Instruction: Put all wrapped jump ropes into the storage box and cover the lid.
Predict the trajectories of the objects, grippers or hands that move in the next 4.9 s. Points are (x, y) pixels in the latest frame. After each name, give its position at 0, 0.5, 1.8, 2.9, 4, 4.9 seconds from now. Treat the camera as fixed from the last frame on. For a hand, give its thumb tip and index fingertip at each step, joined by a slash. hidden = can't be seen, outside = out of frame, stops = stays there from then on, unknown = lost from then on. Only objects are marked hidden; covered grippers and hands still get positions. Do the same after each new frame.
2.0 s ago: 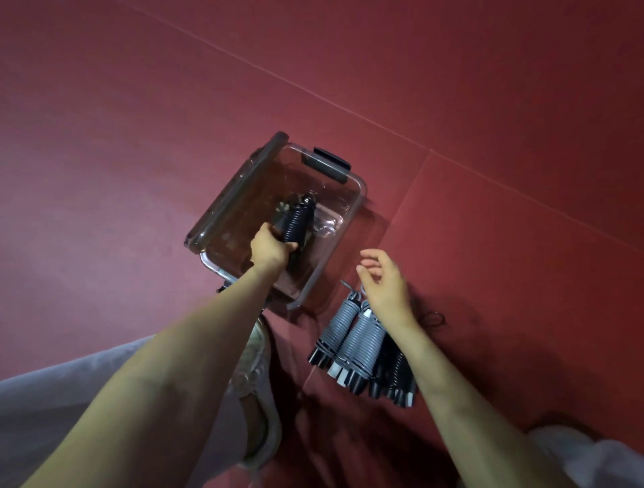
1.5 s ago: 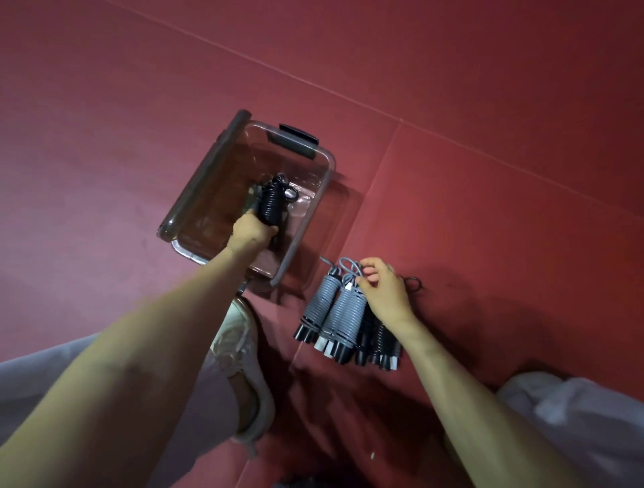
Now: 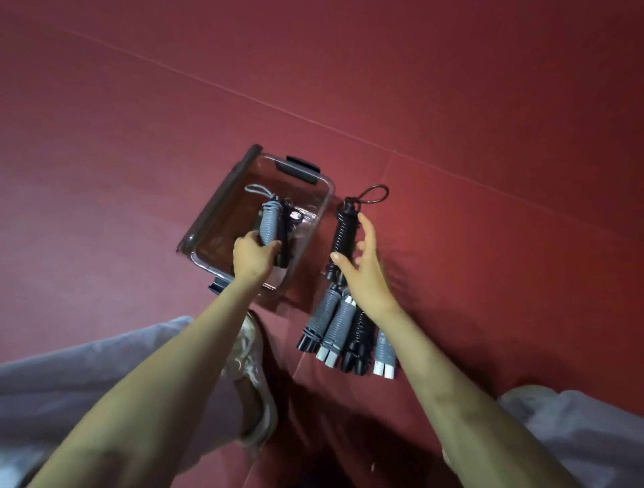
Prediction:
gray jump rope with black handles: (271, 224) (258, 217) (263, 222) stops
black wrapped jump rope: (343, 238) (287, 214) hidden hidden hidden hidden
gray jump rope with black handles: (321, 316) (321, 316) (321, 316) (340, 296) (293, 239) (291, 241)
gray jump rope with white handles: (385, 350) (385, 350) (385, 350) (403, 327) (310, 226) (278, 227)
left hand: (281, 243)/(271, 241) (255, 236)/(248, 223) (301, 243)/(297, 220) (334, 314)/(326, 290) (284, 244)/(283, 240) (275, 242)/(264, 233)
right hand: (332, 255)/(355, 212) (279, 230)/(279, 193) (352, 286)/(362, 253) (388, 339)/(412, 307) (304, 243)/(324, 200) (348, 287)/(353, 274)

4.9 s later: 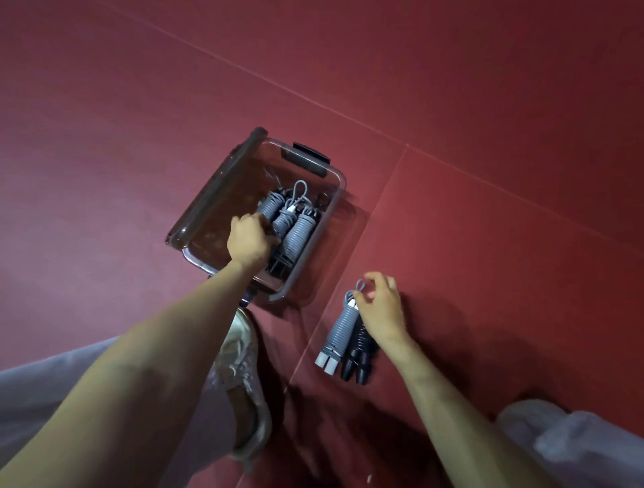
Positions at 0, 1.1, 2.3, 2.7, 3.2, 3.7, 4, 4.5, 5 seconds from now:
clear plastic storage box: (265, 219) (265, 219) (265, 219) (265, 219) (267, 223) (278, 227) (335, 249) (399, 283) (399, 283)
smoky translucent box lid: (215, 187) (215, 187) (215, 187) (215, 187) (214, 188) (230, 188) (322, 188) (418, 266) (407, 276)
gray jump rope with white handles: (282, 224) (268, 246) (268, 246) (268, 246) (268, 246) (268, 246) hidden hidden hidden
gray jump rope with white handles: (339, 334) (345, 323) (260, 210) (254, 207) (260, 207) (260, 207) hidden hidden hidden
black wrapped jump rope: (360, 347) (368, 336) (295, 200) (293, 212) (292, 225) (292, 225) (292, 225) hidden hidden
left hand: (278, 240)/(265, 230) (342, 343)/(330, 328) (256, 228)/(248, 209) (243, 235)/(251, 224) (233, 203)/(231, 172) (233, 192)/(238, 173) (318, 229)/(330, 209) (402, 324)/(427, 306) (408, 338)/(419, 317)
right hand: (355, 295)/(361, 281) (363, 356)/(382, 320) (294, 223)/(312, 172) (288, 233)/(282, 202) (307, 178)/(308, 157) (363, 196)/(362, 167) (408, 252)/(423, 233) (493, 344)/(490, 335) (467, 310)/(494, 281)

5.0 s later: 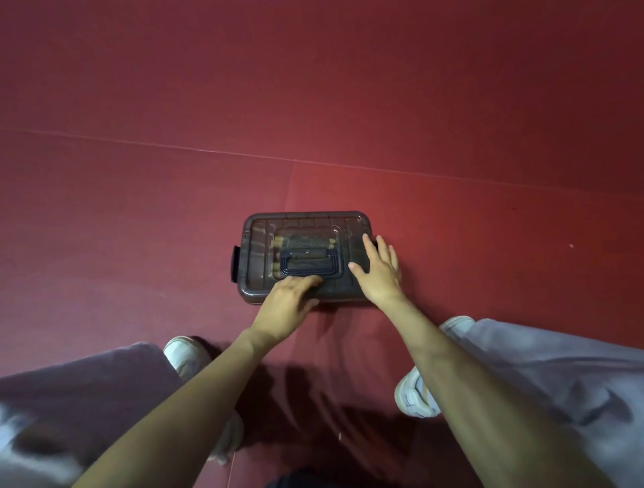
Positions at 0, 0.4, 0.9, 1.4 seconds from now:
left hand: (313, 298)/(317, 279) (300, 271)/(284, 247) stops
right hand: (352, 261)/(366, 234) (352, 262)/(360, 239) (363, 253)/(378, 258) (369, 254)/(380, 244)

